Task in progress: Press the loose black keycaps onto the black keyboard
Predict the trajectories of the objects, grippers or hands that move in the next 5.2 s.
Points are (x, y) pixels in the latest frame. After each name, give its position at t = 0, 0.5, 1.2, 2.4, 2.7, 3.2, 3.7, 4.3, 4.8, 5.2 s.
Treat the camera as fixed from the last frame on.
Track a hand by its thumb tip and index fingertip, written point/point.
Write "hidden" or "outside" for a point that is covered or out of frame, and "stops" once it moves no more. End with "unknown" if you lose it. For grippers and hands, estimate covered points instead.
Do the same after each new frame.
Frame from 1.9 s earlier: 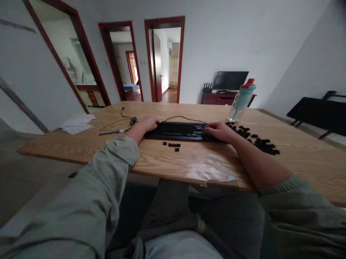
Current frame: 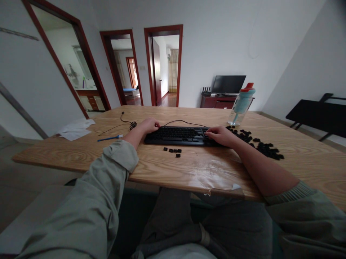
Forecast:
black keycap: (178, 155) (178, 155) (178, 155) (178, 155) (178, 155) (178, 155) (178, 155) (170, 123) hidden hidden
left hand: (157, 129)/(161, 129) (157, 129)/(161, 129) (157, 129)/(161, 129) (159, 128)/(161, 127) (156, 130)/(160, 128) (156, 125)/(161, 122) (181, 152)/(179, 150) (170, 126)/(169, 124) (157, 127)/(158, 127) (157, 126)/(158, 127)

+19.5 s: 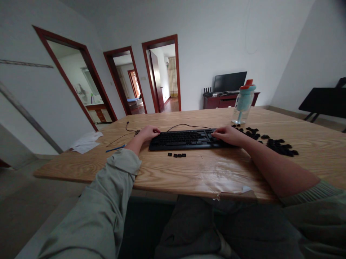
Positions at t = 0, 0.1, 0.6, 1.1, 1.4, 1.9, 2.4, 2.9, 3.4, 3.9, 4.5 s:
left hand: (159, 134)/(160, 133) (159, 134)/(161, 133) (158, 135)/(161, 134) (157, 136)/(161, 134) (158, 135)/(161, 134) (158, 136)/(161, 135) (157, 136)/(161, 135) (157, 136)/(161, 134) (158, 135)/(161, 134) (157, 136)/(159, 136) (172, 138)/(171, 140)
right hand: (211, 135)/(215, 140) (211, 135)/(215, 140) (211, 135)/(214, 140) (211, 135)/(216, 140) (211, 135)/(215, 140) (211, 134)/(217, 140) (212, 134)/(219, 140) (214, 130)/(214, 130) (193, 151)/(185, 140) (204, 141)/(204, 139) (208, 131)/(207, 132)

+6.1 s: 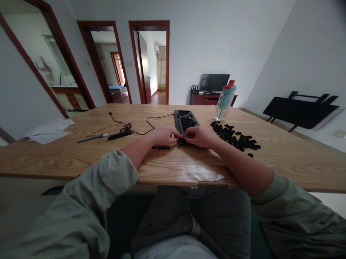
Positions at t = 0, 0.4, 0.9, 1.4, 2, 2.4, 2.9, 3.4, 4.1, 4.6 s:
black keyboard: (187, 124) (187, 124) (187, 124) (187, 124) (187, 124) (187, 124) (187, 124) (187, 124) (183, 124) (177, 121)
left hand: (177, 140)/(182, 140) (176, 140)/(180, 139) (175, 140)/(182, 139) (176, 139)/(182, 138) (175, 142)/(183, 138) (175, 141)/(181, 138) (175, 141)/(182, 138) (178, 142)/(183, 141) (166, 140)/(174, 133) (153, 127)/(155, 124)
right hand: (185, 139)/(185, 140) (187, 139)/(184, 139) (186, 138)/(184, 138) (186, 139)/(181, 138) (185, 138)/(182, 139) (186, 138)/(182, 138) (186, 139)/(181, 138) (187, 141)/(180, 141) (192, 131)/(190, 130) (174, 123)/(171, 125)

